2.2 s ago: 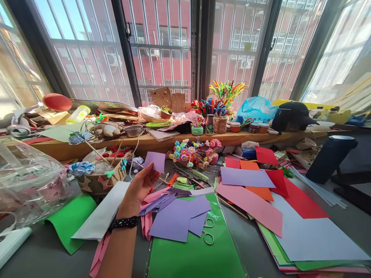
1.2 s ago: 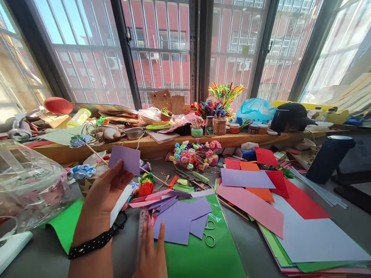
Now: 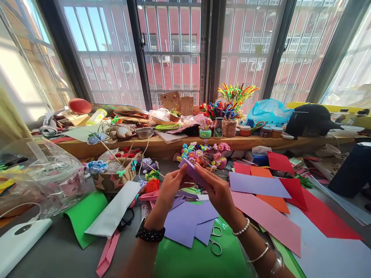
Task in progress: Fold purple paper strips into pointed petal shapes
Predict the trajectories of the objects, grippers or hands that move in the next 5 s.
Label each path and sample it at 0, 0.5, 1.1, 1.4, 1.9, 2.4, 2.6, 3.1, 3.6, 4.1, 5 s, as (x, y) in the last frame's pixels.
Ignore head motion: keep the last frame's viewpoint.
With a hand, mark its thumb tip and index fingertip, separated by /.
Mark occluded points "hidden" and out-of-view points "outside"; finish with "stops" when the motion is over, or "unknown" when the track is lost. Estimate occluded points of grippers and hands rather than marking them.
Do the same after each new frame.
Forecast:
small purple paper strip: (194, 174) (188, 173) (209, 197) (210, 199) (210, 194) (202, 185) (203, 186) (203, 182) (203, 180) (213, 196) (222, 195)
left hand: (189, 166)/(193, 174) (190, 167)/(191, 171) (210, 185)/(210, 195) (211, 185)/(207, 199) (211, 186)/(212, 184) (201, 175)/(201, 175) (202, 176)/(202, 177) (199, 173)/(200, 172) (199, 173)/(200, 171) (213, 186)/(215, 188) (209, 183)/(207, 187)
right hand: (206, 181)/(195, 165) (196, 187)/(190, 171) (207, 176)/(204, 177) (209, 174)/(205, 178) (214, 170)/(211, 176) (204, 186)/(203, 191) (204, 187)/(204, 195) (204, 184)/(204, 191) (206, 181)/(207, 189) (214, 174)/(215, 179) (212, 180)/(211, 183)

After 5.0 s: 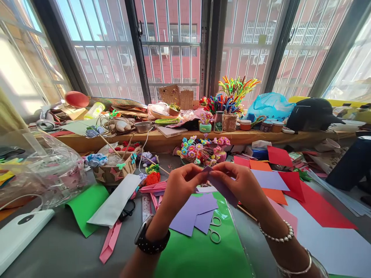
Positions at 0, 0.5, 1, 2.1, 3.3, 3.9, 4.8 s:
small purple paper strip: (221, 187) (219, 186) (212, 183) (210, 180) (208, 180) (210, 178) (204, 171)
left hand: (209, 176)/(207, 180) (209, 178)/(210, 181) (202, 176)/(204, 180) (203, 175)/(208, 179) (202, 178)/(206, 179) (206, 177)/(208, 177) (192, 169)/(194, 168)
right hand: (212, 172)/(211, 176) (211, 177)/(212, 185) (212, 178)/(209, 184) (211, 177)/(208, 181) (212, 177)/(209, 180) (216, 175)/(214, 178) (219, 173)/(216, 176)

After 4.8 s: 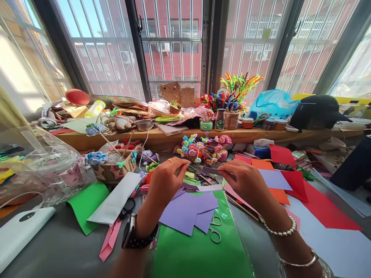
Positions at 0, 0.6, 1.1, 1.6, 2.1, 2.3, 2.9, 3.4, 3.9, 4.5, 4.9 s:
small purple paper strip: (204, 169) (212, 169) (206, 173) (208, 171) (207, 177) (206, 175) (210, 175) (205, 174) (206, 172) (211, 182) (209, 185)
left hand: (192, 167)/(194, 166) (195, 172)/(197, 174) (193, 170)/(196, 168) (195, 175)/(198, 175) (199, 177)/(202, 178) (194, 174)/(197, 175) (205, 174)/(207, 165) (208, 172)/(208, 166) (202, 168)/(206, 163) (209, 169)/(210, 168) (206, 168)/(208, 173)
right hand: (219, 172)/(217, 175) (231, 163)/(227, 164) (216, 174)/(213, 177) (221, 170)/(216, 173) (215, 174)/(212, 175) (219, 172)/(215, 175) (212, 170)/(211, 177) (205, 181)/(203, 177) (209, 174)/(206, 183) (217, 166)/(213, 160) (217, 167)/(210, 162)

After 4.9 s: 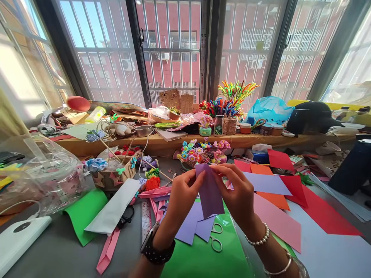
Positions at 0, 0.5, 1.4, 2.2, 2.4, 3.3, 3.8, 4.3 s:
small purple paper strip: (210, 191) (210, 195) (210, 194) (207, 194) (211, 198) (205, 198) (204, 201) (199, 212)
left hand: (207, 174)/(208, 179) (208, 174)/(211, 179) (209, 176)/(212, 178) (209, 179)/(211, 181) (214, 184)/(214, 189) (214, 183)/(213, 189) (213, 184)/(212, 185) (212, 194)/(211, 197)
right hand: (217, 173)/(211, 168) (217, 181)/(210, 173) (218, 183)/(212, 172) (216, 174)/(213, 171) (215, 174)/(213, 177) (217, 176)/(221, 186) (212, 180)/(216, 190) (209, 185)/(215, 196)

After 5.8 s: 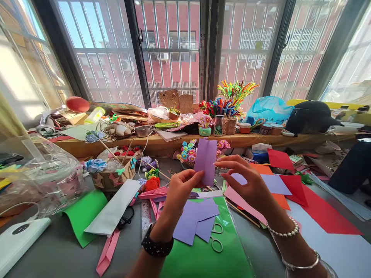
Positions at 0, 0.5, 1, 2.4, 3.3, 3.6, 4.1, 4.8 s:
small purple paper strip: (205, 161) (212, 159) (213, 160) (206, 160) (201, 169) (205, 194) (206, 189) (211, 194)
left hand: (205, 173)/(205, 179) (212, 177)/(211, 180) (215, 184)/(205, 167) (213, 178)/(203, 165) (197, 172)/(180, 150) (208, 186)/(214, 183) (208, 175)/(208, 172) (204, 173)/(209, 170)
right hand: (223, 176)/(214, 167) (216, 182)/(214, 183) (215, 178)/(215, 182) (215, 176)/(212, 174) (216, 175)/(214, 176) (212, 186)/(208, 187) (216, 179)/(215, 165) (217, 181)/(208, 174)

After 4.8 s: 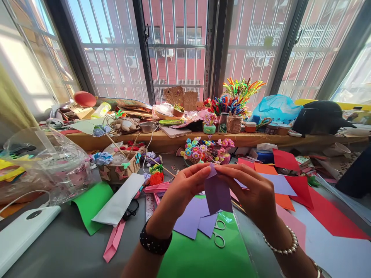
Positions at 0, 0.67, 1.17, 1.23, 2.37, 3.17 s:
small purple paper strip: (217, 190) (219, 193) (221, 194) (221, 193) (220, 193) (218, 197)
left hand: (211, 169)/(215, 166) (210, 174)/(214, 168) (210, 176)/(215, 169) (210, 177)/(215, 169) (214, 175)/(219, 178) (212, 178)/(218, 174)

